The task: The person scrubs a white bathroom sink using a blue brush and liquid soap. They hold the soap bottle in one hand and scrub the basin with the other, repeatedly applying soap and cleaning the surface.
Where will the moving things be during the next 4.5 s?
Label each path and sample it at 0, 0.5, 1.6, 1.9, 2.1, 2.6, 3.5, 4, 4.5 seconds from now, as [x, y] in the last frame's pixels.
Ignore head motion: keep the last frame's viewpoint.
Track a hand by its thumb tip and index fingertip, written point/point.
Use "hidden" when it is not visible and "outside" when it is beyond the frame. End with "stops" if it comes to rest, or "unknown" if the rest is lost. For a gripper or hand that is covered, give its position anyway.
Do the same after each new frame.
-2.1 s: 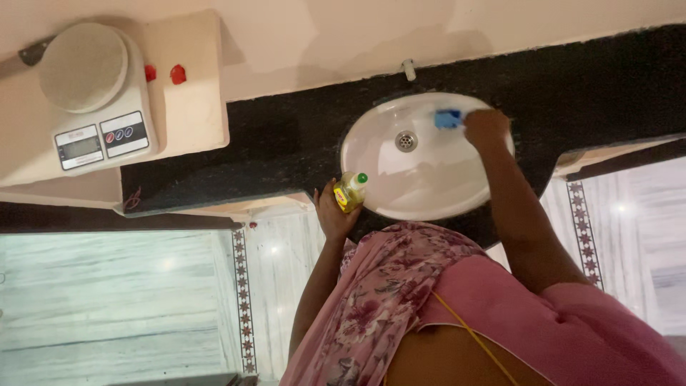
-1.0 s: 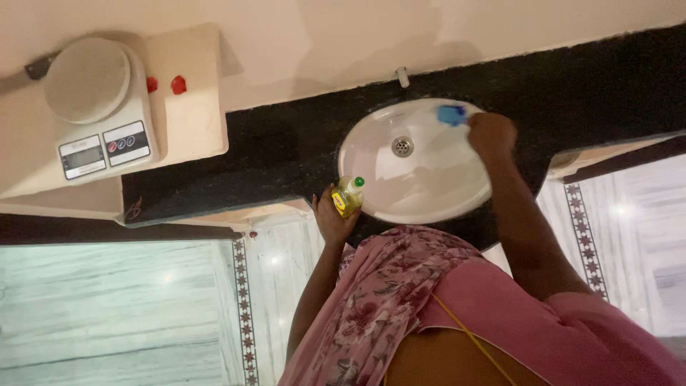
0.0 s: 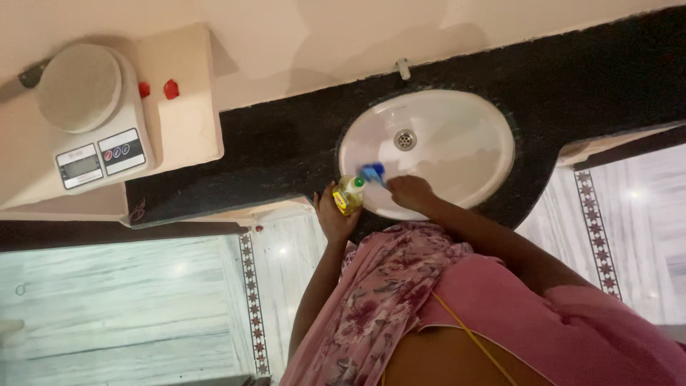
blue scrub brush: [374, 175] [442, 162] [386, 179] [442, 154] [395, 199] [423, 188] [488, 183] [499, 185] [392, 119]
right hand: [402, 195]/[398, 192] [451, 184]/[454, 184] [408, 194]/[411, 198] [446, 182]/[446, 181] [429, 219]/[427, 218] [440, 216]/[444, 213] [513, 212]/[517, 214] [531, 214]/[521, 213] [417, 151]/[412, 145]

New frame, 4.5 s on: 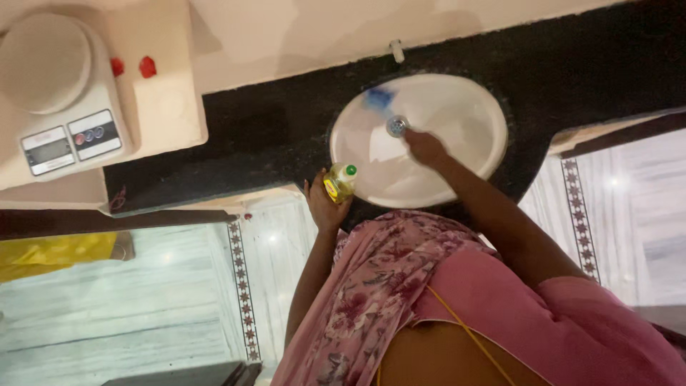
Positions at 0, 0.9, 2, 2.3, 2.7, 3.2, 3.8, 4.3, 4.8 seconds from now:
blue scrub brush: [382, 104] [351, 127] [359, 131] [429, 111] [357, 141] [402, 125] [426, 125] [443, 145] [393, 172]
yellow liquid soap bottle with green cap: [340, 182] [341, 181] [348, 172] [351, 166] stops
right hand: [407, 138]/[402, 131] [379, 158]/[379, 156] [390, 161]/[392, 161] [435, 137]/[434, 136] [393, 160]/[389, 158] [412, 147]/[413, 145] [430, 154]/[434, 152] [448, 161]/[455, 166] [412, 187]/[416, 191]

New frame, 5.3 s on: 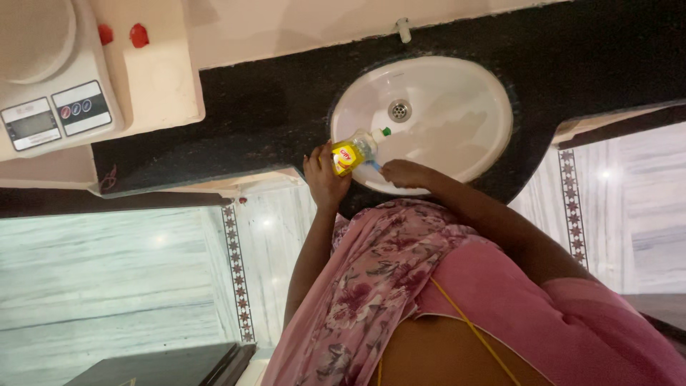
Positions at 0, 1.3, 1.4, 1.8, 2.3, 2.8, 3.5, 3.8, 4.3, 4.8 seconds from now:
blue scrub brush: [371, 162] [401, 115] [401, 118] [428, 126] [409, 111] [404, 118] [367, 141] [407, 101] [378, 171] [428, 145]
right hand: [392, 176]/[397, 177] [403, 140]/[406, 141] [404, 147]/[407, 149] [442, 146]/[442, 149] [425, 126]/[421, 118] [422, 124]/[416, 121] [391, 148]/[386, 142] [424, 131]/[417, 110] [411, 179]/[399, 170] [426, 169]/[420, 158]

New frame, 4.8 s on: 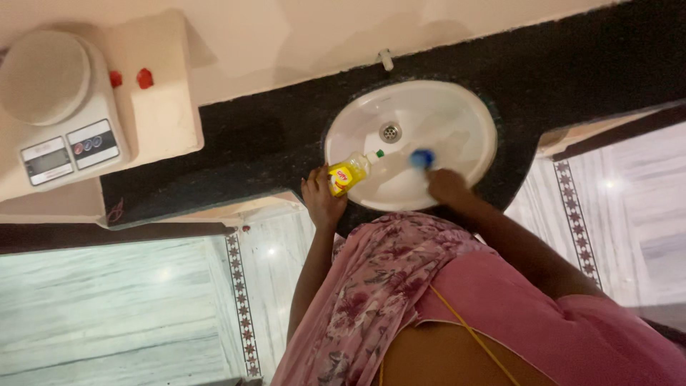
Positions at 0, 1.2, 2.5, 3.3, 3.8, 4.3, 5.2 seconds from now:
blue scrub brush: [423, 162] [413, 187] [494, 135] [375, 103] [425, 112] [434, 75] [382, 112]
right hand: [423, 186]/[417, 175] [439, 201]/[435, 197] [508, 165]/[504, 145] [405, 131]/[392, 115] [427, 131]/[422, 130] [453, 113]/[447, 110] [410, 121]/[412, 122]

